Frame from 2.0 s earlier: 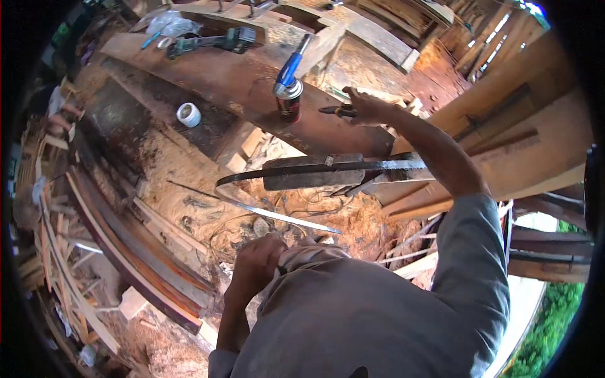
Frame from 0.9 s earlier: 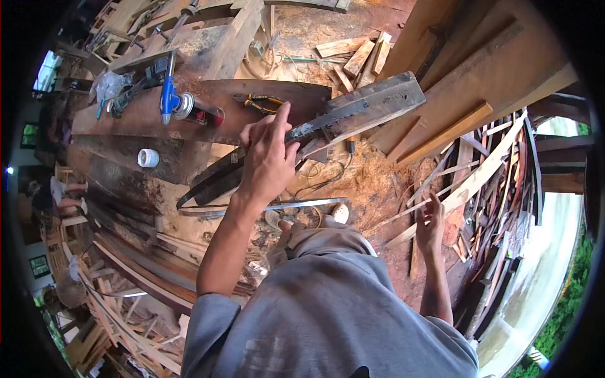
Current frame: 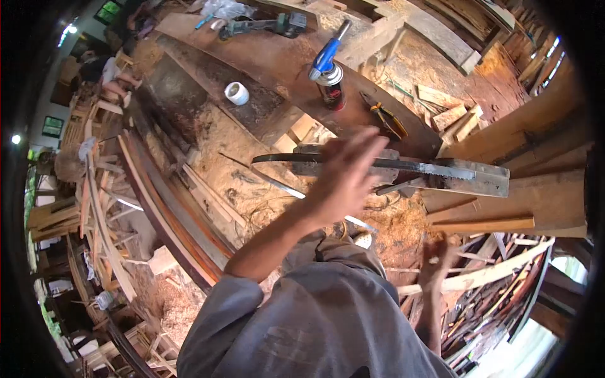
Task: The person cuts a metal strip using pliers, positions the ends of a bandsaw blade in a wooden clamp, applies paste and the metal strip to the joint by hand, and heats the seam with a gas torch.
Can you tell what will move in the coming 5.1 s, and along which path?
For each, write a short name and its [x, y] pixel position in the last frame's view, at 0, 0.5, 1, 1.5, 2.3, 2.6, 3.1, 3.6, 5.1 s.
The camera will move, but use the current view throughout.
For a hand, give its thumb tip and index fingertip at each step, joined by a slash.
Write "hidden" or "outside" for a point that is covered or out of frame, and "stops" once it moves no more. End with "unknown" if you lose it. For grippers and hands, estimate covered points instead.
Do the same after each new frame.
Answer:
small silver metal strip: hidden hidden hidden [390, 200] [379, 198] [370, 192] [375, 195] [373, 198] [427, 176]
left hand: [373, 175]/[381, 137] [227, 155]/[223, 141] [256, 144]/[257, 130] [386, 198]/[394, 162] [366, 186]/[372, 155] [363, 191]/[369, 153] [371, 203]/[401, 155] [368, 203]/[393, 151] [410, 172]/[425, 138]
right hand: [425, 245]/[441, 231] [361, 163]/[362, 145] [366, 161]/[365, 156] [401, 205]/[395, 202] [390, 197]/[379, 201] [383, 192]/[377, 190] [378, 197]/[372, 202] [374, 202]/[365, 203] [428, 181]/[423, 186]

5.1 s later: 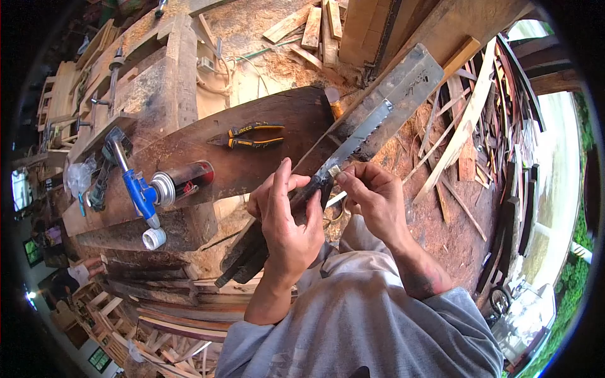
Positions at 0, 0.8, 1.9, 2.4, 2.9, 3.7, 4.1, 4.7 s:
left hand: [313, 191]/[286, 155] [321, 191]/[293, 144] [332, 175]/[303, 137] [329, 179]/[305, 143] [328, 178]/[309, 138] [329, 178]/[300, 144] stops
right hand: [341, 171]/[342, 178] [332, 179]/[332, 186] [364, 188]/[367, 173] [371, 189]/[373, 174] [368, 190]/[371, 173] [378, 187]/[381, 172] [381, 188]/[384, 171] [385, 189]/[389, 174]

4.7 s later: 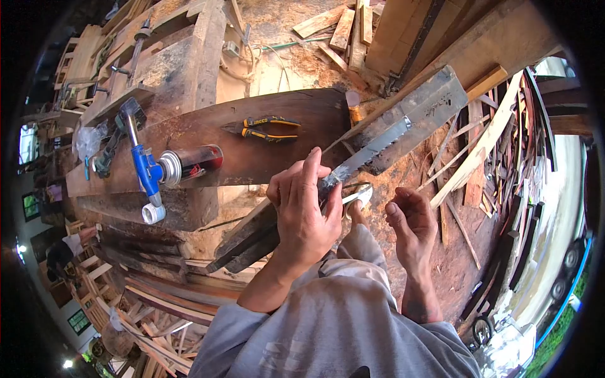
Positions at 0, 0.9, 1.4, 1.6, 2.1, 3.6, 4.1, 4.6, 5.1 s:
left hand: [334, 186]/[316, 145] [335, 190]/[314, 148] [319, 181]/[285, 136] [319, 182]/[284, 135] [317, 179]/[282, 133] [312, 180]/[278, 130] [308, 180]/[277, 132] [204, 251]/[178, 216] [180, 276]/[159, 246]
right hand: [390, 205]/[397, 190] [362, 204]/[357, 193] [343, 185]/[342, 187] [342, 184]/[343, 186] [338, 173]/[334, 180] [340, 207]/[332, 190] [347, 211]/[349, 165] [337, 225]/[325, 182] [338, 222]/[330, 179]

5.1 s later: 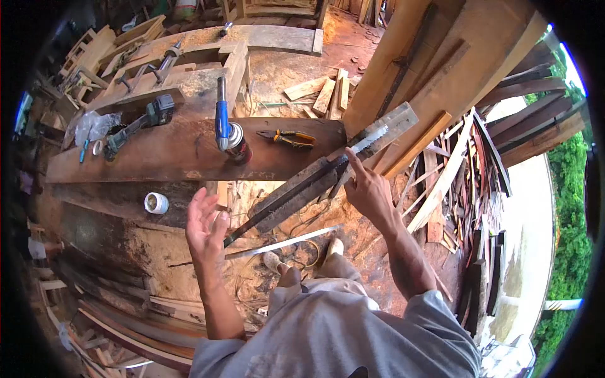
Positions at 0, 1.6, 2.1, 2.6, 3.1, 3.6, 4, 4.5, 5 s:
gas torch with blue head on a canister: [233, 138] [233, 138] [233, 138] [238, 133] [296, 283] [420, 253] [415, 236] [424, 240] [391, 235]
left hand: [224, 211]/[204, 186] [254, 300]/[250, 302] [170, 230]/[177, 234] [253, 138]/[231, 104] [300, 295]/[256, 228] [425, 286]/[421, 238] [419, 248]/[427, 223] [426, 255]/[433, 232] [403, 250]/[396, 233]
right hand: [354, 180]/[350, 150] [332, 256]/[333, 253] [329, 284]/[331, 283] [360, 271]/[370, 260] [285, 315]/[321, 233] [405, 250]/[411, 230] [407, 230]/[407, 220] [412, 236]/[407, 229] [380, 244]/[373, 218]

